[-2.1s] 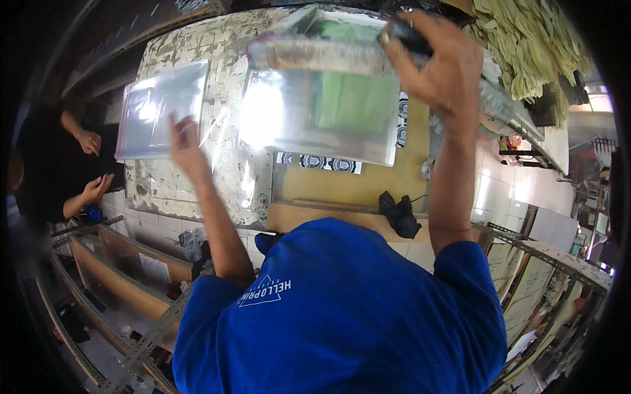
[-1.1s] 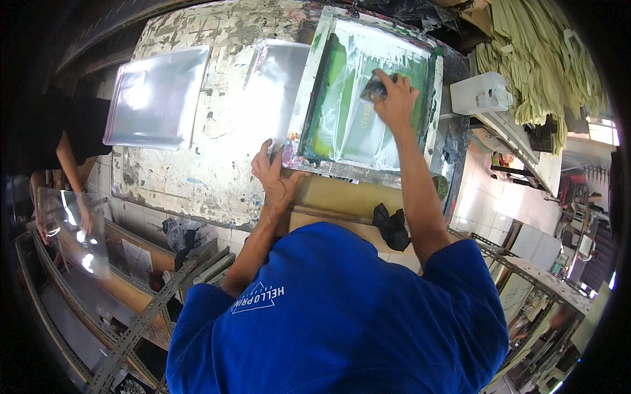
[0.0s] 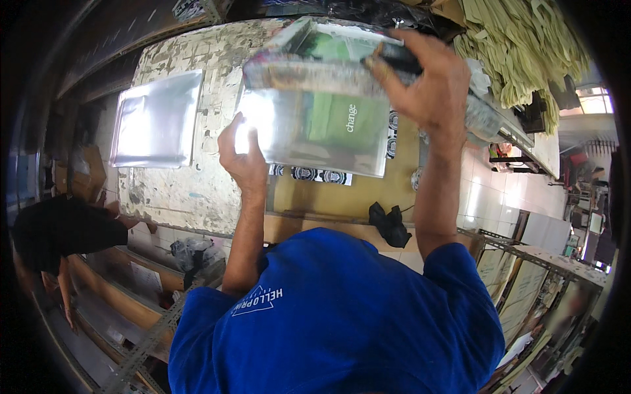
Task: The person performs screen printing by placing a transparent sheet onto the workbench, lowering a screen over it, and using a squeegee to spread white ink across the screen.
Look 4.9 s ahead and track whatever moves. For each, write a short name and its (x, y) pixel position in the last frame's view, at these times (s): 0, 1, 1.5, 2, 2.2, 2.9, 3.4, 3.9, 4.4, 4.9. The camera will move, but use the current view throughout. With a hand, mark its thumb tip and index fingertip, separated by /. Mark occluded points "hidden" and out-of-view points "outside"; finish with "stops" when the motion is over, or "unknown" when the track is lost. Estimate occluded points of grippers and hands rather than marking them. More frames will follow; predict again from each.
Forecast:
screen printing frame with green mesh: (360, 57) (369, 29) (363, 36) (344, 47) (348, 69) (353, 106) (353, 102) (353, 96) (348, 36) (343, 27)
small dark squeegee: (396, 59) hidden hidden (415, 37) (392, 78) (346, 143) (364, 63) (359, 134) (408, 19) (405, 5)
transparent plastic sheet: (315, 128) (295, 113) (204, 131) (201, 156) (201, 156) (201, 156) (201, 156) hidden hidden hidden
left hand: (260, 132)/(241, 119) (218, 126)/(217, 121) (152, 166)/(149, 166) (150, 157)/(136, 161) (249, 132)/(217, 102) (303, 179)/(277, 158) (302, 179)/(277, 158) (296, 170)/(268, 148) (259, 148)/(241, 144) (257, 129)/(254, 129)
right hand: (375, 64)/(391, 35) (384, 1)/outside (384, 6)/outside (380, 30)/(395, 19) (377, 84)/(387, 56) (350, 154)/(341, 123) (365, 72)/(358, 52) (354, 144)/(354, 120) (382, 23)/(401, 6) (380, 8)/outside

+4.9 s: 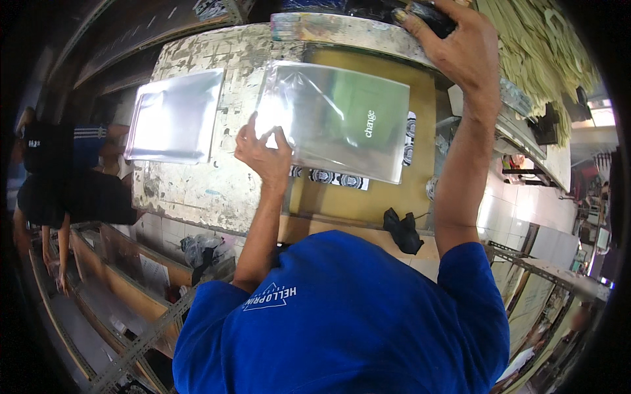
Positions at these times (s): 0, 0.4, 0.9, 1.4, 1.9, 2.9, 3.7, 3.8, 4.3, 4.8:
screen printing frame with green mesh: (370, 34) (385, 39) (376, 48) (379, 101) (373, 110) (375, 101) (380, 27) (384, 27) (383, 31) (407, 43)
small dark squeegee: (429, 17) (431, 25) (435, 41) (389, 128) (366, 148) (380, 144) hidden hidden hidden hidden
transparent plastic sheet: (333, 120) (295, 112) (212, 139) (218, 152) (218, 152) (218, 152) hidden hidden hidden hidden
transparent plastic sheet: hidden hidden (280, 106) (280, 106) (280, 106) (280, 106) (331, 120) (332, 120) (335, 121) (275, 120)
left hand: (278, 129)/(275, 129) (217, 129)/(214, 126) (160, 162)/(150, 169) (320, 156)/(296, 122) (320, 182)/(297, 159) (316, 174)/(292, 150) (277, 154)/(263, 148) (271, 152)/(261, 147) (272, 127)/(270, 127) (190, 132)/(191, 132)
right hand: (406, 19)/(422, 4) (406, 18)/(424, 7) (403, 28)/(419, 17) (382, 130)/(391, 108) (369, 159)/(363, 128) (378, 148)/(376, 126) (410, 6)/outside (411, 5)/outside (409, 4)/outside (412, 0)/outside

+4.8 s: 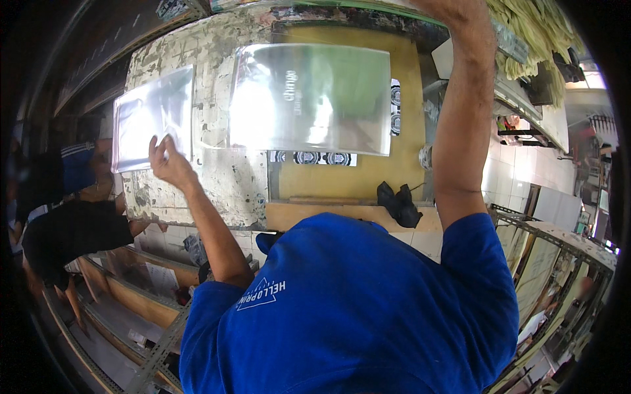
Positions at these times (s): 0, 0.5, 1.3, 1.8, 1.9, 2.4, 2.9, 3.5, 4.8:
screen printing frame with green mesh: (370, 5) (395, 9) (344, 61) (351, 79) (350, 80) (352, 78) (344, 75) (316, 9) (351, 7)
small dark squeegee: hidden hidden (371, 86) (346, 127) (348, 115) (357, 42) (366, 119) outside hidden
transparent plastic sheet: (251, 108) (189, 138) (196, 152) (196, 152) (196, 152) (196, 152) hidden hidden hidden
transparent plastic sheet: hidden (257, 94) (257, 94) (257, 94) (257, 94) (257, 94) (257, 94) (257, 94) (202, 132)
left hand: (168, 137)/(169, 136) (140, 180)/(141, 185) (308, 130)/(257, 93) (308, 164)/(279, 143) (307, 164)/(280, 145) (309, 163)/(279, 141) (311, 154)/(278, 132) (255, 147)/(242, 144) (150, 175)/(148, 176)
right hand: outside outside (364, 89)/(366, 65) (350, 140)/(341, 109) (350, 129)/(341, 98) (360, 49)/(354, 30) (365, 128)/(360, 107) outside outside

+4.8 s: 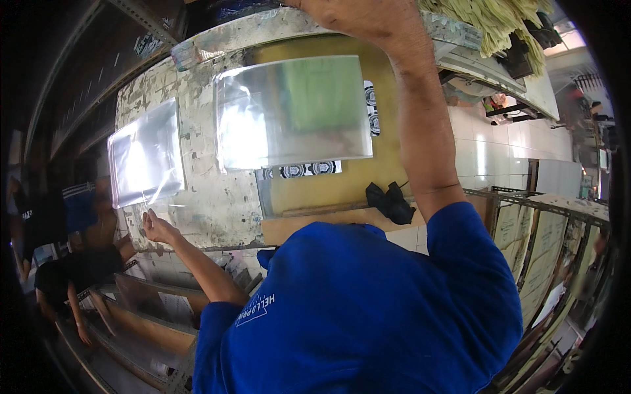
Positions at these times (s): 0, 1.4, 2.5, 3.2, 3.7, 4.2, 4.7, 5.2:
screen printing frame with green mesh: (291, 25) (321, 91) (307, 67) (290, 21) (290, 23) (287, 29) (295, 54) (318, 93)
small dark squeegee: hidden (325, 110) (328, 91) outside outside outside (322, 23) (325, 119)
transparent plastic sheet: (192, 163) (206, 164) hidden hidden hidden hidden hidden hidden
transparent plastic sheet: (296, 113) (296, 113) (296, 113) (286, 114) (239, 124) (185, 163) (200, 158) (200, 158)
left hand: (149, 210)/(148, 211) (294, 179)/(264, 165) (255, 142)/(222, 129) (237, 150)/(235, 150) (175, 164)/(173, 161) (147, 221)/(144, 223) (182, 158)/(162, 155) (293, 174)/(259, 153)
right hand: outside (330, 122)/(316, 97) (318, 107)/(320, 72) outside outside outside (302, 37)/(311, 8) (325, 120)/(321, 100)

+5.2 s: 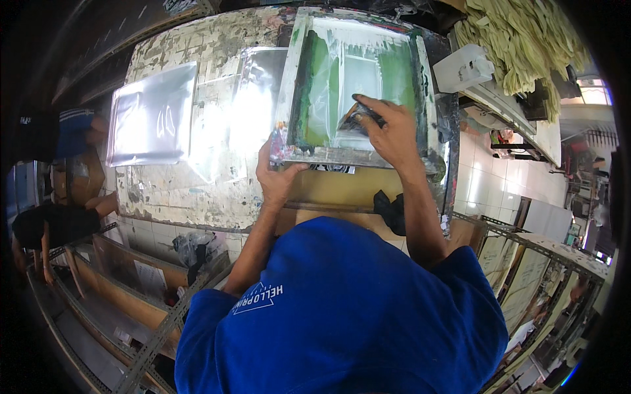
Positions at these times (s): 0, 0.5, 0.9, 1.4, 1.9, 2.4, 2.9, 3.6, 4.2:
screen printing frame with green mesh: (355, 91) (354, 90) (357, 88) (356, 85) (375, 54) (384, 8) (368, 12) (351, 7) (352, 2)
small dark squeegee: (358, 118) (352, 110) (363, 50) (360, 105) (399, 48) hidden hidden hidden hidden
transparent plastic sheet: (260, 94) (260, 94) (260, 94) (260, 94) (260, 94) (317, 102) (316, 105) stops
left hand: (308, 165)/(278, 136) (307, 170)/(278, 149) (308, 171)/(278, 148) (305, 168)/(277, 146) (282, 109)/(253, 84) (290, 154)/(277, 139) (283, 150)/(275, 142) (272, 143)/(259, 133) (251, 145)/(238, 143)
right hand: (358, 119)/(359, 98) (353, 122)/(347, 93) (362, 55)/(360, 37) (361, 115)/(355, 97) (376, 59)/(396, 27) outside outside outside outside

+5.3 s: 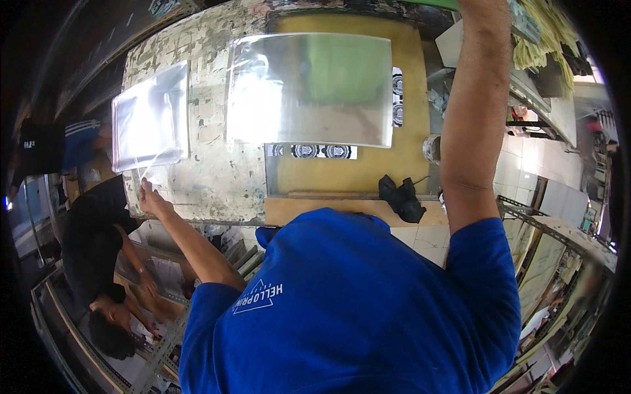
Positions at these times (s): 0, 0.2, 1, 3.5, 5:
screen printing frame with green mesh: (432, 4) (419, 1) outside outside (348, 66)
transparent plastic sheet: (197, 123) (181, 142) hidden hidden hidden
left hand: (144, 180)/(146, 180) (138, 195)/(141, 198) (305, 44)/(305, 32) (318, 94)/(308, 63) (311, 157)/(275, 134)
right hand: outside outside outside outside (357, 131)/(343, 115)

